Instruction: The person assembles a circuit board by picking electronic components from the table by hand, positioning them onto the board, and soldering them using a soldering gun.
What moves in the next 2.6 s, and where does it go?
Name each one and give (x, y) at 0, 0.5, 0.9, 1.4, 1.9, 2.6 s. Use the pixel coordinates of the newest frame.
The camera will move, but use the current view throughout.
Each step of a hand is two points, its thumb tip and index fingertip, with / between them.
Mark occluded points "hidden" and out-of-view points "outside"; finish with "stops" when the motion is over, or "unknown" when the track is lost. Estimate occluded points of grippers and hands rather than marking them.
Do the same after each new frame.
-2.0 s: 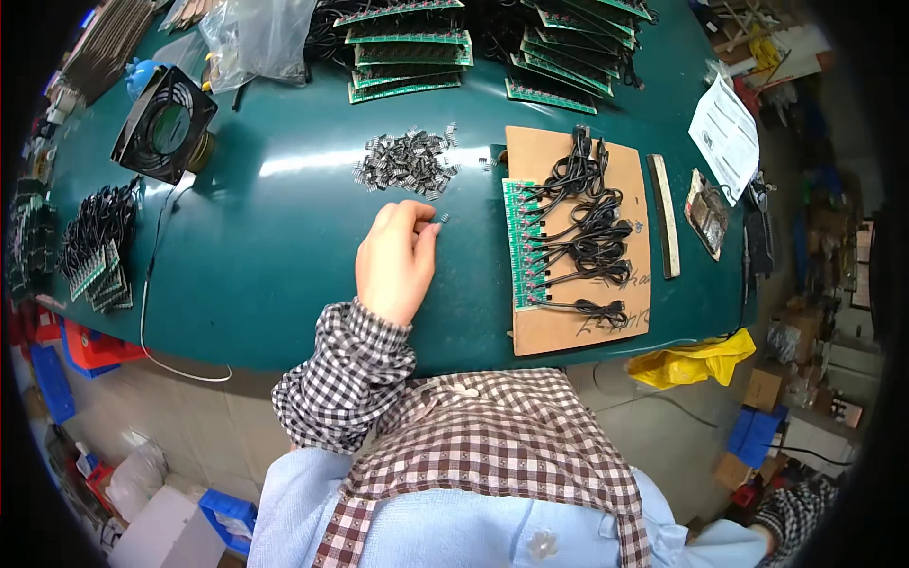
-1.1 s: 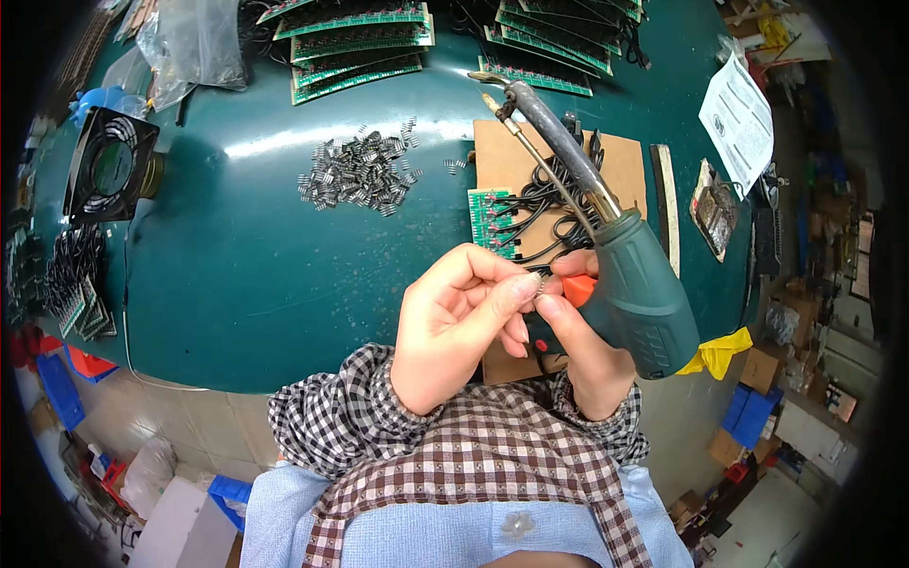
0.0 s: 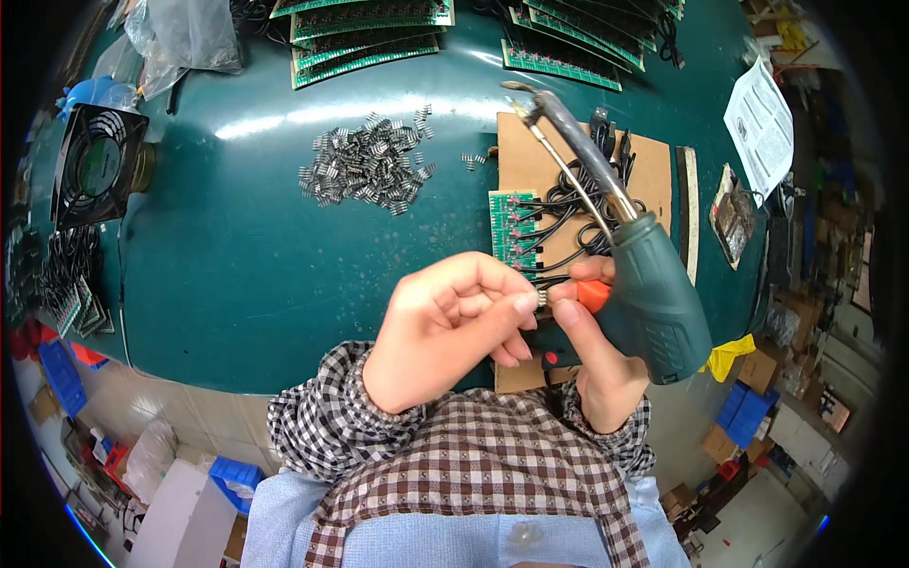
green soldering gun: (653, 280) (649, 295) (687, 329) (670, 343) (652, 337) (764, 335)
small black multi-pin component: (541, 298) (546, 303) (485, 210) (491, 206) (488, 205) (470, 201)
left hand: (522, 299)/(525, 294) (536, 323)/(534, 311) (476, 209)/(477, 212) (482, 205)/(484, 211) (479, 206)/(482, 212) (460, 200)/(462, 206)
right hand: (567, 308)/(594, 260) (555, 314)/(588, 268) (675, 357)/(647, 314) (648, 367)/(631, 327) (629, 357)/(616, 319) (757, 324)/(755, 321)

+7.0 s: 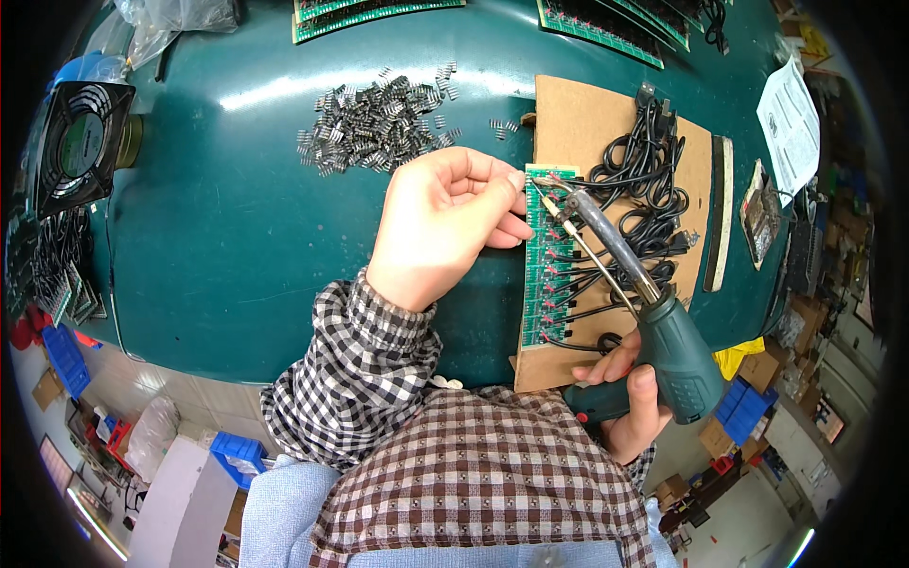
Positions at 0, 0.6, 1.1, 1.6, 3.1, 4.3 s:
green soldering gun: (673, 348) (680, 357) (709, 352) (710, 354) (712, 329) (690, 374)
small black multi-pin component: hidden hidden hidden hidden (610, 330) (524, 196)
right hand: (641, 365)/(637, 324) (653, 375)/(640, 336) (686, 379)/(664, 331) (689, 375)/(665, 331) (607, 346)/(649, 297) (667, 397)/(655, 337)

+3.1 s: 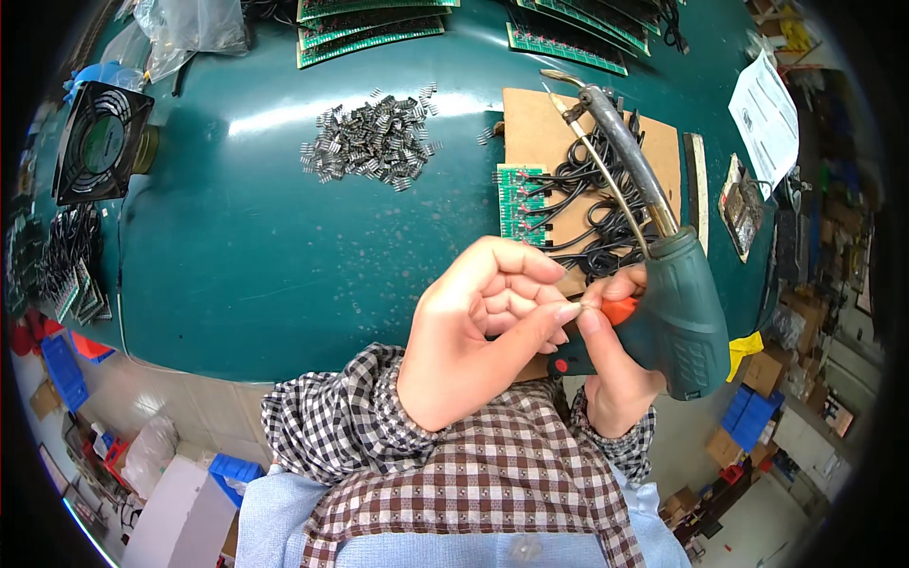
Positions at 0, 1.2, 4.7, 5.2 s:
green soldering gun: (682, 295) (672, 349) (649, 345) (651, 349)
small black multi-pin component: (581, 304) (497, 193) stops
left hand: (560, 311)/(552, 275) (493, 198)/(492, 202) stops
right hand: (581, 321)/(616, 272) (649, 372)/(635, 320) (615, 361)/(610, 326) unknown

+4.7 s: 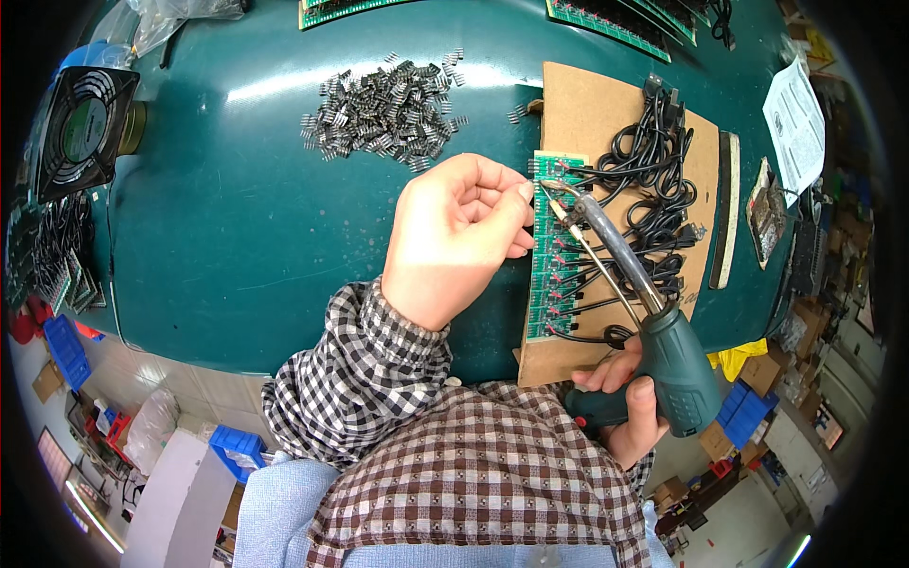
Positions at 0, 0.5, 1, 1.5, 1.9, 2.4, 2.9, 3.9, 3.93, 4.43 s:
green soldering gun: (675, 361) (675, 365) (676, 369) (695, 368) (702, 360) (704, 364) (718, 338) (718, 333) (718, 334) (696, 333)
small black multi-pin component: hidden hidden hidden hidden (418, 166) (424, 152) (589, 298) (620, 318) (620, 318) (585, 320)
left hand: (529, 190)/(526, 192) (530, 189)/(527, 192) (533, 191)/(529, 193) (522, 191)/(521, 192) (406, 180)/(395, 165) (408, 160)/(398, 153) (547, 286)/(527, 258) (593, 328)/(605, 309) (589, 330)/(603, 311) (566, 328)/(567, 318)

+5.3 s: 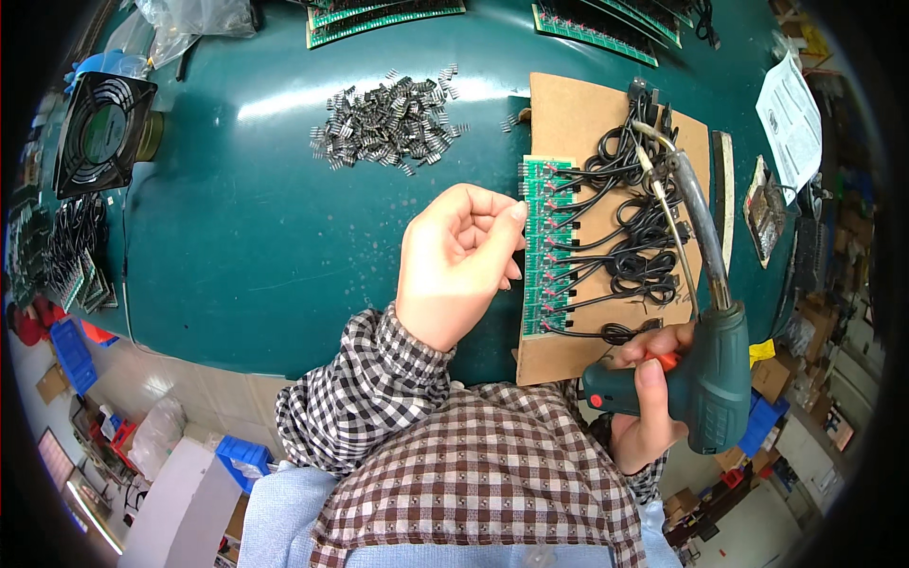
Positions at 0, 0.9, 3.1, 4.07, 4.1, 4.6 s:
green soldering gun: (719, 362) (680, 387) (674, 375) (666, 375) (667, 376) (674, 380)
right hand: (641, 365)/(675, 322) (651, 408)/(639, 353) (639, 392)/(635, 347) (628, 392)/(627, 352) (628, 393)/(628, 352) (643, 398)/(634, 357)

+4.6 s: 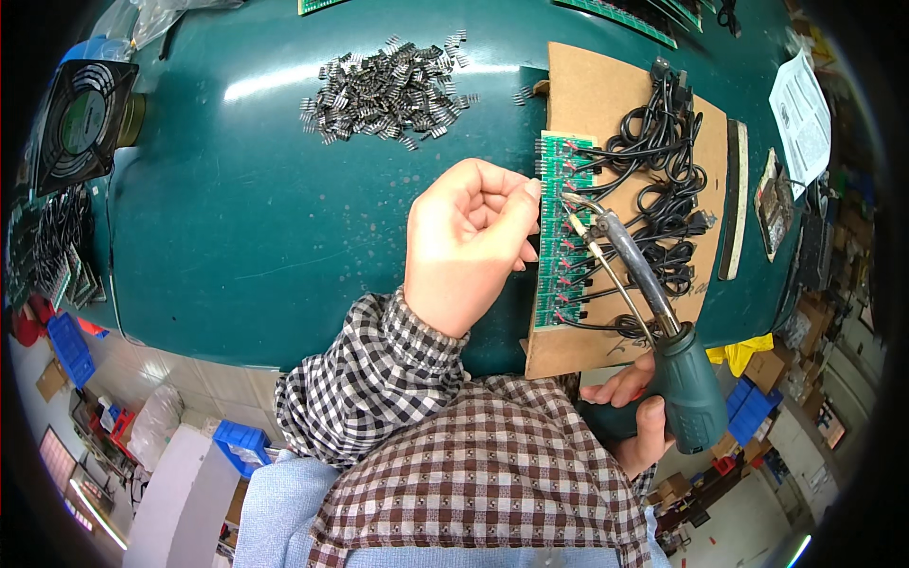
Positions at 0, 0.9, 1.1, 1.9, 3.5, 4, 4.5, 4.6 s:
green soldering gun: (687, 378) (708, 368) (715, 360) (694, 338) (678, 381) stops
small black multi-pin component: hidden (406, 136) (427, 195) (583, 339) (538, 210) stops
right hand: (656, 397)/(646, 352) (692, 392)/(667, 339) (688, 382)/(671, 325) (586, 354)/(626, 308) (654, 408)/(639, 351) (650, 405)/(638, 348) stops

